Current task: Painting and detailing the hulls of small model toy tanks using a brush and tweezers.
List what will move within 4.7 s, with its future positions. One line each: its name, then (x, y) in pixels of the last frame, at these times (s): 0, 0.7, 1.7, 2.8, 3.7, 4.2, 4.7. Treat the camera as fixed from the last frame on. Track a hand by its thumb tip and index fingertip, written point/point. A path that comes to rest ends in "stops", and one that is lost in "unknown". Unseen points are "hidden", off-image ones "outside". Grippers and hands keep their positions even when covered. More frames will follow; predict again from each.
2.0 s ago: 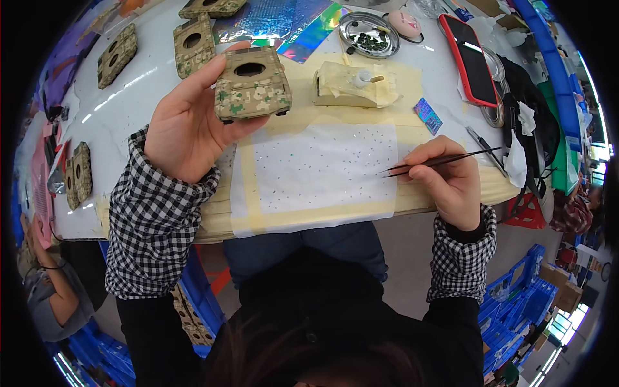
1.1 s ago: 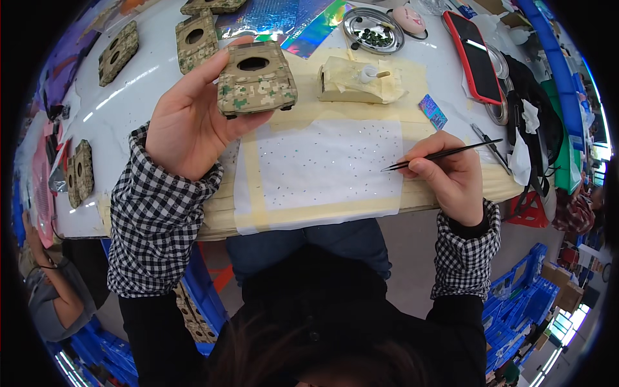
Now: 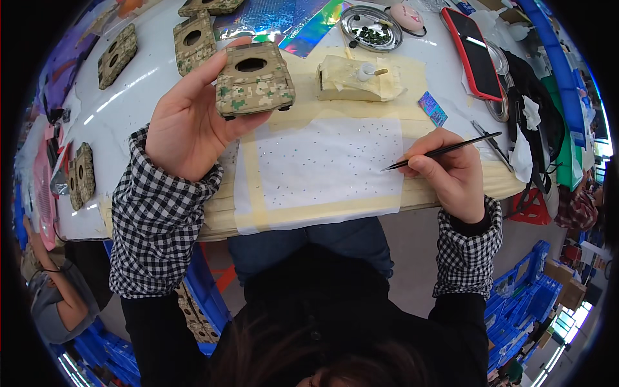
black tweezers: (442, 151) (477, 132) (361, 54) (363, 62) (364, 69) (364, 72) (368, 76)
right hand: (412, 161)/(410, 158) (447, 128)/(443, 124) (299, 79)/(301, 65) (298, 87)/(303, 70) unknown

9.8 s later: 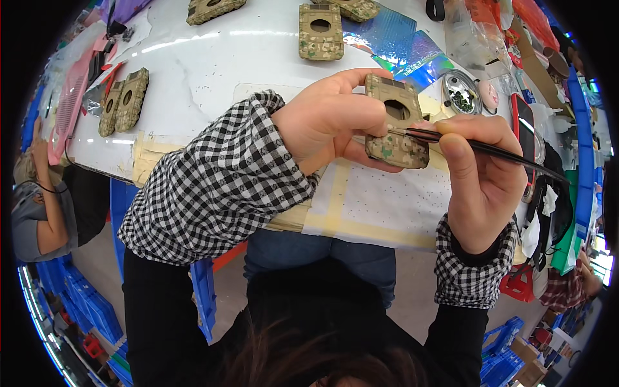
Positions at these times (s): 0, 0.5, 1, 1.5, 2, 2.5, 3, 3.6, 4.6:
black tweezers: (485, 148) (486, 150) (487, 150) (490, 151) (494, 152) (543, 194) (488, 178) (484, 158) (479, 163)
thin glue applicator needle: hidden hidden hidden hidden hidden (477, 148) (465, 141) (432, 129) (426, 132)
left hand: (390, 120)/(399, 82) (391, 123)/(399, 82) (391, 123)/(401, 80) (390, 124)/(402, 82) (393, 120)/(405, 81) (379, 98)/(402, 82) (369, 90)/(387, 75) (365, 85)/(385, 74) (369, 89)/(391, 77)

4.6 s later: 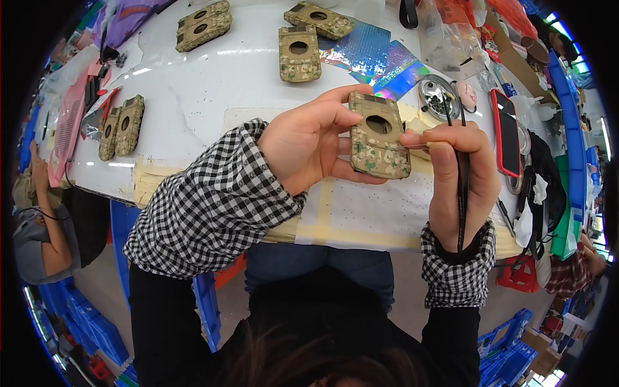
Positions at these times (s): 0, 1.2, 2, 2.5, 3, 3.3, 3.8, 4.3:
camouflage toy tank hull: (378, 136) hidden (366, 132) (366, 132) (366, 132) (366, 131) (366, 132) (369, 135)
black tweezers: (462, 172) (464, 222) (456, 220) (455, 220) (456, 219) (456, 219) (467, 214) (471, 171)
thin glue applicator needle: (411, 146) (440, 141) (440, 141) (440, 141) (440, 141) (440, 141) (440, 141) hidden
right hand: (432, 142)/(430, 136) (442, 220)/(451, 199) (433, 209)/(430, 204) (432, 209)/(429, 204) unknown

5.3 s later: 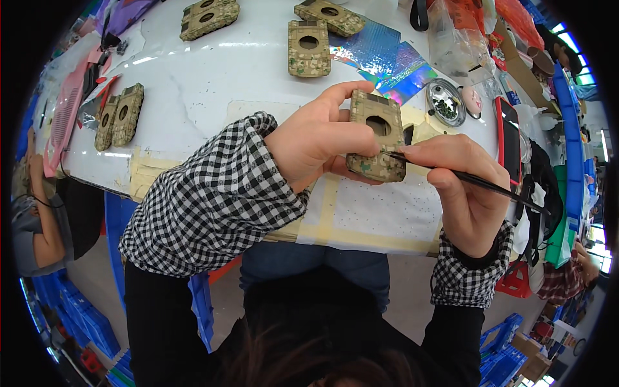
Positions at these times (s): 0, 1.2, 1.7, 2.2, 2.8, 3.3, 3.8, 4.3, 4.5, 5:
black tweezers: (468, 178) (469, 176) (468, 176) (470, 173) (472, 171) (504, 173) (486, 188) (506, 197) (497, 189) (476, 181)
thin glue applicator needle: (446, 145) (446, 145) (446, 145) (446, 145) (446, 145) (446, 145) (446, 145) (474, 145) (450, 152) (427, 147)
left hand: (376, 142)/(378, 94) (374, 145)/(379, 97) (370, 141)/(380, 97) (371, 141)/(379, 96) (374, 131)/(379, 100) (366, 112)/(374, 97) (363, 108)/(373, 96) (365, 114)/(377, 97) stops

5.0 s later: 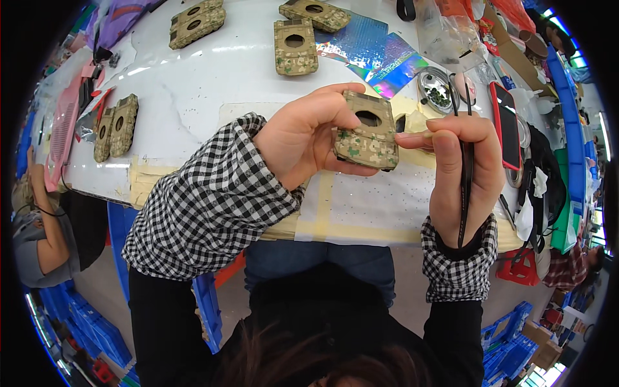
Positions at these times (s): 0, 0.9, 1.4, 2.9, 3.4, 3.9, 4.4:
black tweezers: (465, 164) (492, 178) (490, 198) (446, 194) stops
thin glue applicator needle: (414, 134) (464, 133) (444, 136) stops
right hand: (437, 133)/(433, 126) (478, 133)/(482, 132) (489, 196)/(494, 147) (420, 192)/(419, 190) (421, 192)/(420, 191) (419, 192)/(419, 191) (424, 191)/(423, 189)

